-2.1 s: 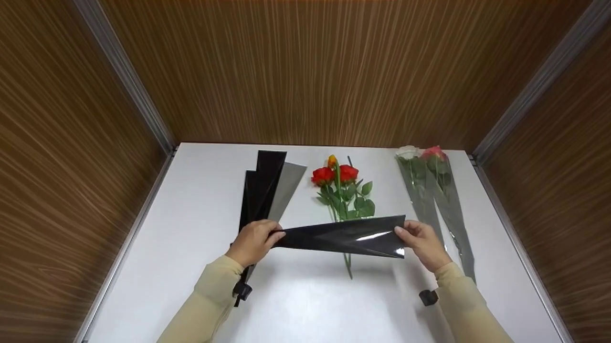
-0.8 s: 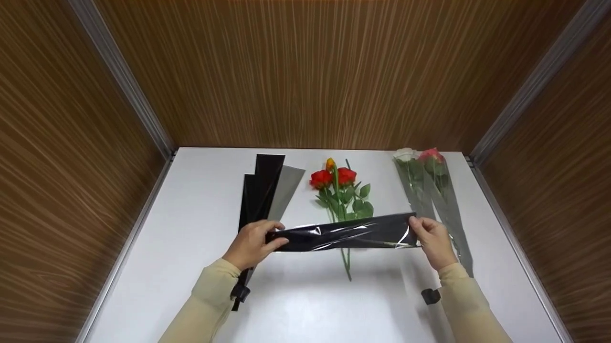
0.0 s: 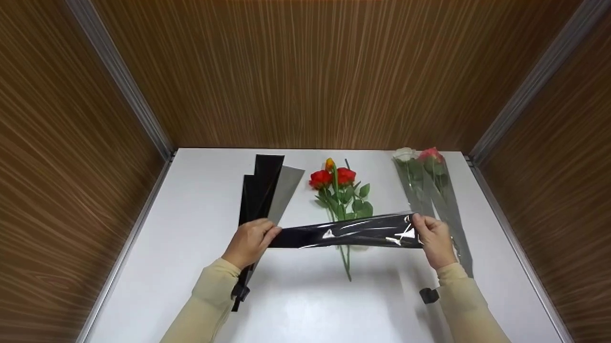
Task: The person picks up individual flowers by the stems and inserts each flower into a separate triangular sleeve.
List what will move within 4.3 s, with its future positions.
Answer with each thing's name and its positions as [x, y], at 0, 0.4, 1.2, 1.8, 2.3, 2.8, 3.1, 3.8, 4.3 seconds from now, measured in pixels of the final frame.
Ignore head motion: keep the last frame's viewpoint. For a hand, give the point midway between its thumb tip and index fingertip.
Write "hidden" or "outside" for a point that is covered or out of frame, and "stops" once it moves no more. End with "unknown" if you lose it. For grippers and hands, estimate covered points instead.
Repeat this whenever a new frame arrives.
black triangular flower sleeve: [342, 233] [341, 227] [343, 230] [341, 226] [338, 227] [331, 224] [321, 218] [304, 202] hidden
left hand: [284, 229] [303, 223] [301, 226] [300, 230] [294, 232] [284, 231] [277, 227] [263, 215] unknown
right hand: [417, 219] [415, 220] [414, 225] [411, 218] [401, 219] [396, 212] [390, 205] [346, 205] unknown

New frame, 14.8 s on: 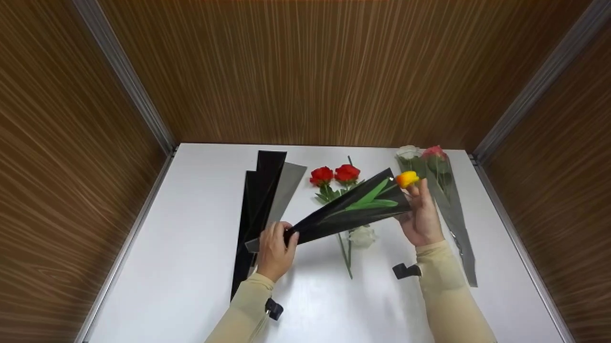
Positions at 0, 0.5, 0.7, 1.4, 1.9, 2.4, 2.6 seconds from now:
black triangular flower sleeve: [341, 213] [350, 211] [352, 211] [369, 207] [374, 206] [366, 213] hidden
orange-yellow tulip: [359, 206] [364, 201] [368, 200] [386, 193] [396, 190] [385, 189] hidden
left hand: [300, 228] [308, 229] [311, 229] [320, 244] [315, 239] [334, 245] unknown
right hand: [414, 178] [381, 191] [376, 193] [395, 186] [409, 181] [391, 185] unknown

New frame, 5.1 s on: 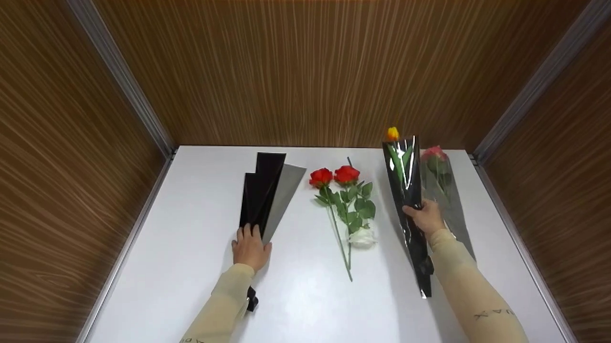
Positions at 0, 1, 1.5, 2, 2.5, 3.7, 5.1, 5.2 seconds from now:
black triangular flower sleeve: [411, 210] [410, 222] [407, 213] [406, 212] [408, 213] stops
right hand: [409, 204] [413, 207] [412, 199] [416, 201] [422, 196] [404, 228] [405, 249] [407, 248]

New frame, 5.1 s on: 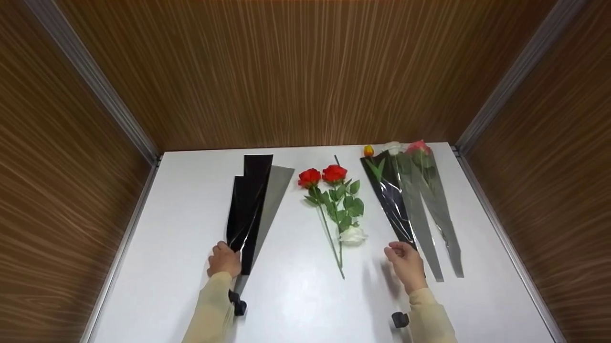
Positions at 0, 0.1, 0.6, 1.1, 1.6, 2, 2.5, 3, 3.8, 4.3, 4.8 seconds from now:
black triangular flower sleeve: [239, 227] [239, 226] [239, 225] [249, 229] [286, 242] [315, 251] [318, 257] [322, 256] [322, 239] [327, 237] [331, 238]
left hand: [237, 246] [237, 245] [235, 249] [248, 240] [294, 243] [324, 251] [327, 252] [322, 252] [286, 234] [282, 235] [283, 240]
right hand: [393, 245] [395, 244] [401, 242] [396, 240] [377, 239] [347, 242] [344, 255] [347, 251] [374, 237] [392, 222] [396, 218]

